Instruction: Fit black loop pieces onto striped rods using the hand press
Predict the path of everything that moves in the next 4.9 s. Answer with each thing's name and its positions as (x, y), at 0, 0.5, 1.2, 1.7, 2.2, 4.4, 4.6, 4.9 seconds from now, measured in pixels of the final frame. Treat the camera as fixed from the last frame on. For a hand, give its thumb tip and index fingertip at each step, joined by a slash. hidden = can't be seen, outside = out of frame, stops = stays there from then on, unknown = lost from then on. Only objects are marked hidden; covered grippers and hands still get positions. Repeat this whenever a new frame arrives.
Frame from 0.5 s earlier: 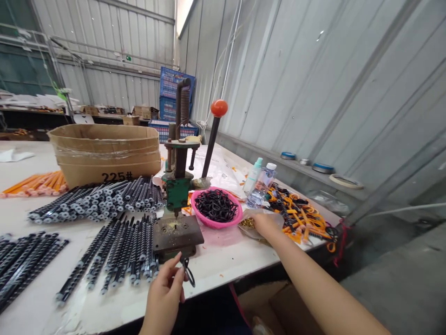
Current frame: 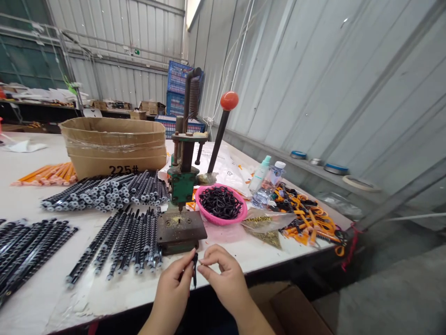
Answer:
press lever with orange knob: (222, 128) (222, 128) (222, 128) (222, 128) (219, 225) (221, 129) stops
black striped rod: (184, 276) (144, 324) (164, 222) (161, 227) (163, 225) hidden hidden hidden
black plastic loop: (195, 272) (197, 274) (184, 217) (187, 218) (187, 221) hidden hidden hidden
left hand: (193, 263)/(196, 251) (192, 278)/(196, 259) (170, 222)/(178, 219) (167, 227)/(178, 219) (166, 225)/(178, 219) (117, 227)/(117, 229) (132, 222)/(132, 223) (131, 211)/(134, 209)
right hand: (199, 264)/(203, 268) (197, 273)/(195, 264) (182, 219)/(178, 217) (252, 107)/(241, 110) (218, 295)/(223, 295) unknown

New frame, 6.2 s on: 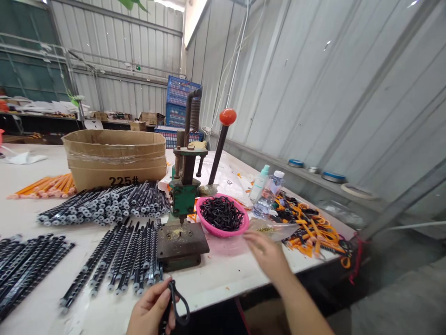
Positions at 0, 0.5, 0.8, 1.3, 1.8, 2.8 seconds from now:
black striped rod: (166, 312) (178, 315) (180, 317) (182, 303) outside (165, 236)
black plastic loop: (181, 308) (191, 318) (194, 312) (195, 297) (199, 303) (185, 232)
left hand: (175, 286)/(174, 280) (187, 292)/(189, 288) (188, 289)/(190, 283) (193, 290)/(196, 281) (197, 310)/(200, 292) (173, 233)/(179, 233)
right hand: (245, 248)/(239, 243) (250, 231)/(254, 232) (254, 231)/(249, 232) (196, 292)/(192, 295) (202, 303)/(202, 294) (185, 231)/(180, 229)

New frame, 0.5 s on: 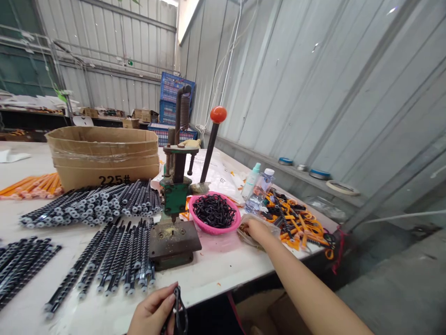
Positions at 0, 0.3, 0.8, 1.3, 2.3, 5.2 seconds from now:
black striped rod: (168, 315) (170, 316) (173, 302) outside (157, 235) hidden
black plastic loop: (181, 316) (184, 310) (186, 295) (190, 301) (177, 231) hidden
left hand: (178, 291)/(180, 287) (179, 288)/(181, 281) (184, 289)/(187, 279) (187, 308)/(190, 290) (165, 232)/(171, 232) outside
right hand: (242, 228)/(245, 229) (245, 228)/(240, 229) (186, 290)/(183, 293) (192, 301)/(192, 292) (177, 230)/(172, 228) unknown

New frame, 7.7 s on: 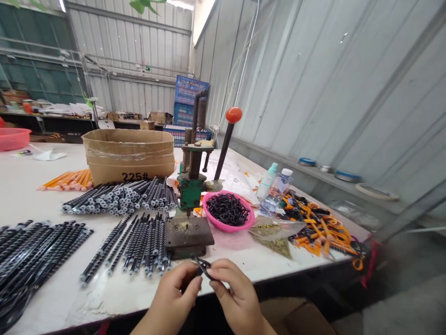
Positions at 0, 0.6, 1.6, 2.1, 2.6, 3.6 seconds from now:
black striped rod: (185, 277) (181, 275) (199, 285) (159, 334) (176, 244) (173, 226)
black plastic loop: (206, 269) (200, 271) (209, 282) (214, 281) (198, 240) (192, 222)
left hand: (201, 274)/(202, 270) (194, 270)/(189, 249) (206, 277)/(212, 258) (206, 287)/(212, 269) (189, 241)/(190, 245) (177, 226)/(186, 223)
right hand: (213, 279)/(208, 274) (270, 229)/(268, 233) (222, 271)/(220, 272) (213, 276)/(214, 267) (197, 243)/(194, 241) (189, 223)/(187, 223)

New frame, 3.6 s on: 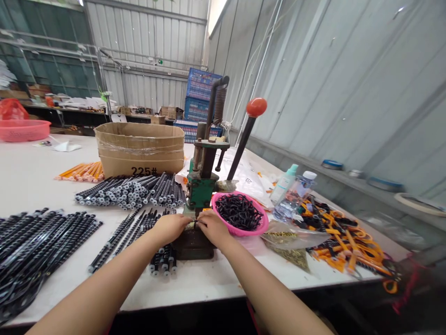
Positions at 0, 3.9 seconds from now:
left hand: (184, 224)/(193, 221) (126, 215)/(124, 215)

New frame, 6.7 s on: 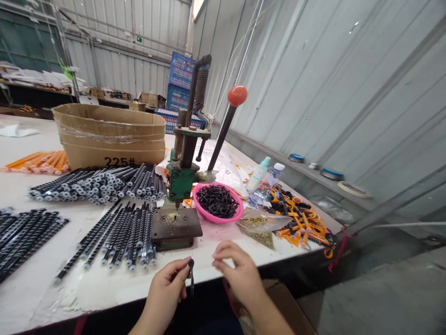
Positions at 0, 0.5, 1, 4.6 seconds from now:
black striped rod: (181, 283) (181, 285) (163, 224) hidden
black plastic loop: (192, 279) (194, 274) (183, 221) hidden
left hand: (193, 267)/(193, 260) (188, 281)/(196, 276) (172, 222)/(176, 224) (68, 215)/(70, 214)
right hand: (214, 256)/(214, 257) (191, 278)/(195, 275) (182, 220)/(178, 218) unknown

